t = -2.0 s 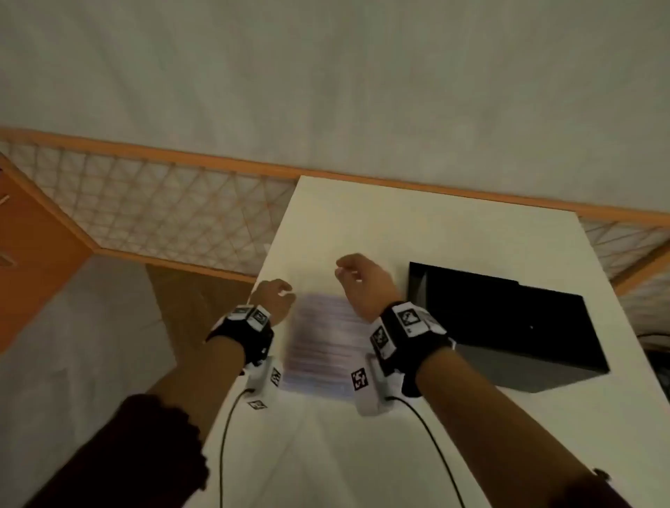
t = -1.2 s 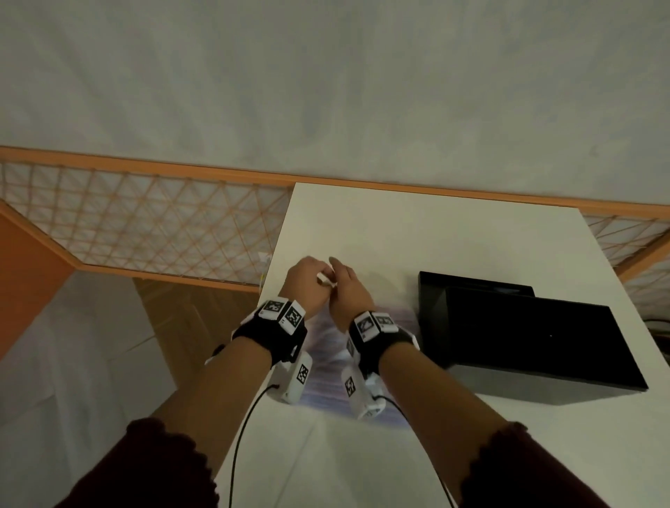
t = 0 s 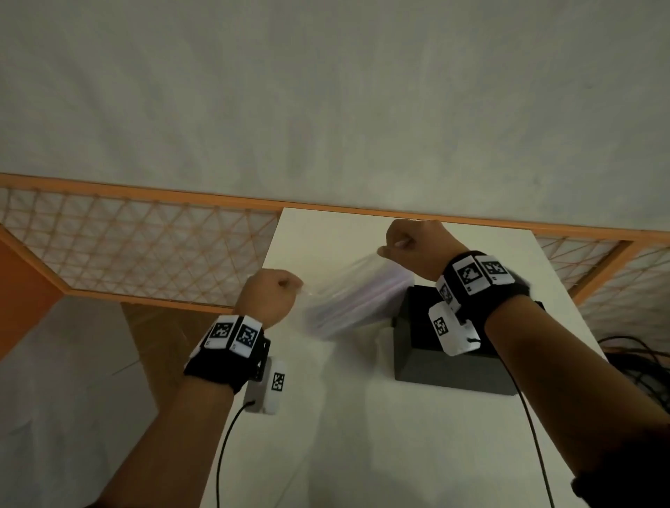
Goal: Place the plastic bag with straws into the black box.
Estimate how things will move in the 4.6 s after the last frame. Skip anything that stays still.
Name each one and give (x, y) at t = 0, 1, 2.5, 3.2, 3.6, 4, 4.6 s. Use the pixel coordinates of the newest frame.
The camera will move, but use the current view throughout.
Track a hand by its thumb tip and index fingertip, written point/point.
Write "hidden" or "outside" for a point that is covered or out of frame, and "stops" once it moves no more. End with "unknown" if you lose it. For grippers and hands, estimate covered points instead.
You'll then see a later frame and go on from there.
clear plastic bag: (351, 293) (358, 269) (556, 308) (560, 296) (550, 307) (539, 312) (575, 357)
bundle of striped straws: (356, 301) (359, 280) (557, 311) (556, 303) (550, 315) (540, 320) (569, 361)
black box: (450, 351) (450, 351) (450, 351) (518, 368) (504, 368) (506, 370) (535, 403)
left hand: (288, 283)/(302, 285) (335, 283)/(332, 234) (450, 282)/(456, 289) (459, 341)/(440, 289) (450, 370)/(425, 290) (450, 369)/(424, 295) (510, 423)/(475, 337)
right hand: (382, 246)/(392, 249) (389, 270)/(385, 240) (538, 353)/(520, 275) (539, 310)/(525, 279) (529, 324)/(513, 290) (519, 341)/(510, 293) (537, 342)/(557, 286)

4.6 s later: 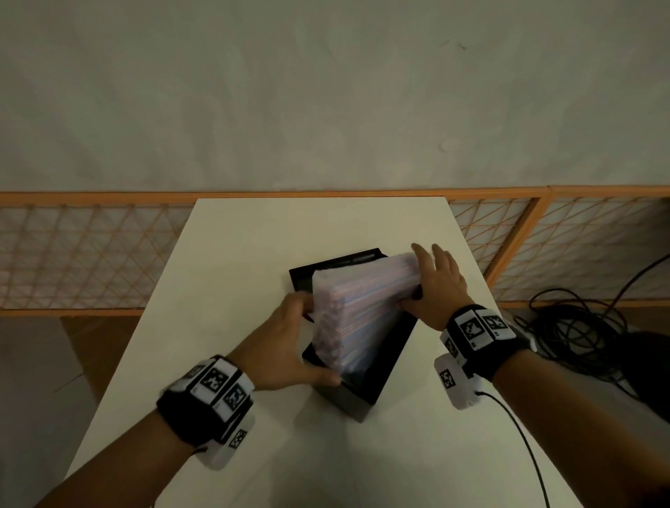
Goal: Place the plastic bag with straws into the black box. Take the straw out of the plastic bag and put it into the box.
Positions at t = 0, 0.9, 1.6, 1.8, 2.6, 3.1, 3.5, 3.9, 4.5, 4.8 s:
clear plastic bag: (361, 306) (363, 309) (363, 309) (363, 309) (363, 309) (363, 309) (363, 309) (315, 298) (334, 296) (342, 298)
bundle of striped straws: (361, 310) (363, 314) (363, 314) (363, 314) (363, 314) (363, 314) (363, 314) (316, 299) (338, 300) (343, 301)
black box: (361, 356) (379, 362) (360, 358) (360, 358) (356, 365) (344, 345) stops
flat black lid: (333, 266) (338, 278) (323, 265) (327, 264) (346, 281) (326, 271) (319, 267) (319, 267) hidden hidden
left hand: (341, 378)/(322, 301) (320, 292)/(336, 261) (288, 289)/(290, 279) (306, 301)/(304, 293) (281, 313)/(295, 286) (278, 339)/(284, 330) (272, 350)/(275, 326) (266, 313)/(267, 268) (275, 290)/(273, 279) (280, 264)/(280, 259)
right hand: (398, 300)/(417, 244) (393, 301)/(389, 290) (386, 262)/(379, 256) (404, 304)/(397, 294) (378, 297)/(363, 298) (357, 270)/(345, 275) (340, 242)/(343, 238) (357, 338)/(334, 278) (374, 271)/(376, 243) (388, 289)/(396, 264)

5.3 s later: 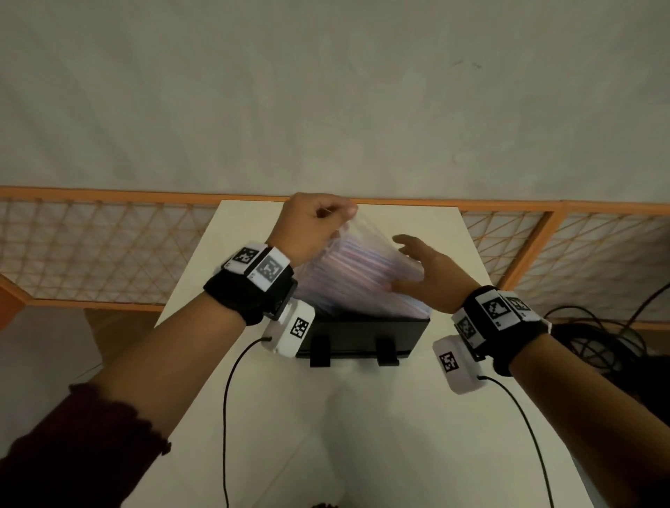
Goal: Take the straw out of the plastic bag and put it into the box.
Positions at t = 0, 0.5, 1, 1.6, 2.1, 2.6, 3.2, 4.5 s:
clear plastic bag: (358, 270) (350, 258) (357, 257) (354, 256) (354, 253) (353, 253) (348, 252) (338, 262)
bundle of striped straws: (358, 279) (350, 272) (357, 266) (347, 277) (341, 272) (339, 271) (331, 274) (322, 269)
left hand: (353, 208)/(359, 203) (310, 260)/(314, 247) (305, 249)/(310, 247) (268, 238)/(289, 252) (279, 250)/(299, 262) (291, 250)/(296, 249) (270, 226)/(297, 242) (282, 231)/(287, 233)
right hand: (386, 284)/(392, 242) (383, 259)/(395, 264) (387, 246)/(383, 245) (384, 254)/(382, 267) (377, 257)/(382, 251) (371, 252)/(378, 242) (360, 251)/(359, 251) (318, 288)/(334, 266)

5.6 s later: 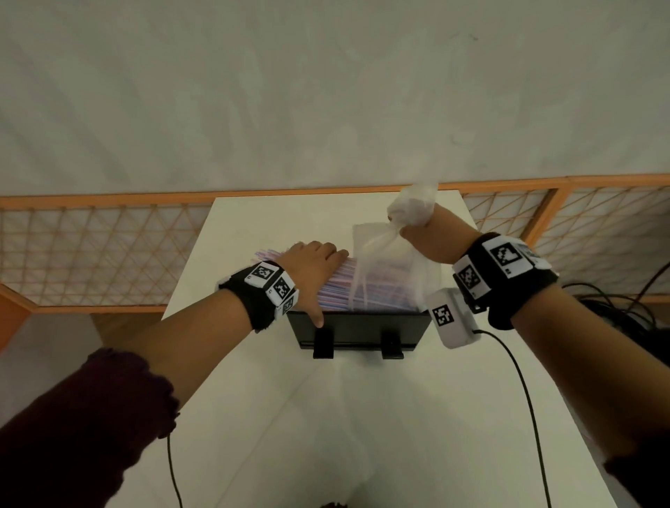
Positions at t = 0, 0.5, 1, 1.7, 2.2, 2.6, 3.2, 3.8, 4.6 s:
clear plastic bag: (393, 251) (441, 256) (474, 244) (435, 246) (435, 279) (457, 245) (434, 233) (364, 281) (366, 279)
bundle of striped straws: (345, 285) (356, 286) (362, 285) (363, 290) (361, 290) (363, 286) (363, 288) (332, 288) (325, 295)
left hand: (324, 324)/(341, 254) (324, 319)/(342, 251) (325, 318)/(343, 251) (327, 316)/(352, 251) (328, 322)/(346, 257) (330, 317)/(343, 254) (333, 315)/(338, 257) (339, 308)/(337, 260) (342, 291)/(344, 273)
right hand: (405, 222)/(403, 236) (459, 229)/(459, 234) (479, 217)/(490, 199) (439, 216)/(440, 222) (436, 302)/(444, 277) (463, 238)/(472, 227) (443, 224)/(451, 221) (369, 303)/(370, 274) (363, 290)/(370, 278)

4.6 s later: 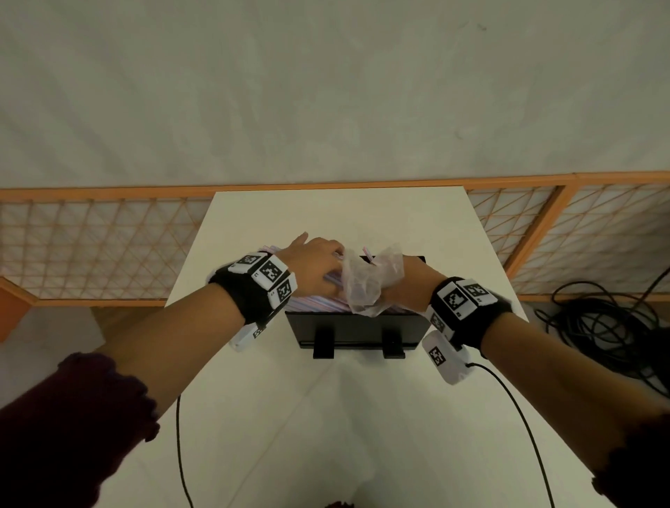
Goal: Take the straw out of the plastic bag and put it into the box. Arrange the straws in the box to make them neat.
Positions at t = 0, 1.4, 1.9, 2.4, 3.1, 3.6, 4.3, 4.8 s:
clear plastic bag: (370, 279) (405, 238) (413, 236) (420, 235) (249, 197) (276, 249) stops
bundle of striped straws: (327, 295) (338, 288) (358, 291) (346, 288) (323, 283) (322, 284) (335, 292) (347, 295)
left hand: (344, 291)/(346, 272) (305, 265)/(320, 264) (368, 255)/(367, 259) (318, 251)/(325, 246) (228, 184)/(228, 167) (271, 282)/(267, 280) (257, 277)/(252, 258) (310, 254)/(297, 240)
right hand: (366, 291)/(373, 279) (391, 255)/(401, 252) unknown

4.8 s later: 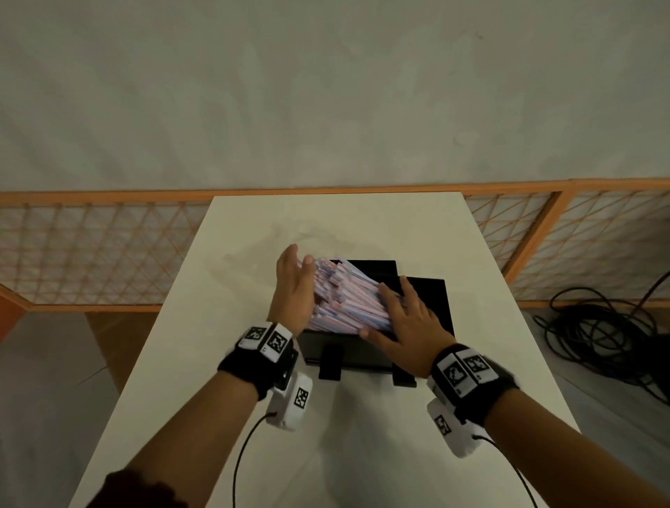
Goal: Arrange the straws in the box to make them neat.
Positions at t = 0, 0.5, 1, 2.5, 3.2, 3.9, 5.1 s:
bundle of striped straws: (345, 299) (349, 297) (360, 308) (365, 307) (368, 306) (368, 311) (376, 317)
left hand: (308, 256)/(295, 243) (385, 356)/(397, 260) (340, 351)/(353, 275) (346, 352)/(360, 273) (344, 353)/(358, 278) (345, 356)/(366, 277) (353, 354)/(369, 278)
right hand: (365, 330)/(381, 283) (382, 337)/(387, 287) (383, 332)/(386, 305) (376, 384)/(386, 337) (360, 366)/(380, 321) (377, 373)/(389, 330) (392, 377)/(404, 347)

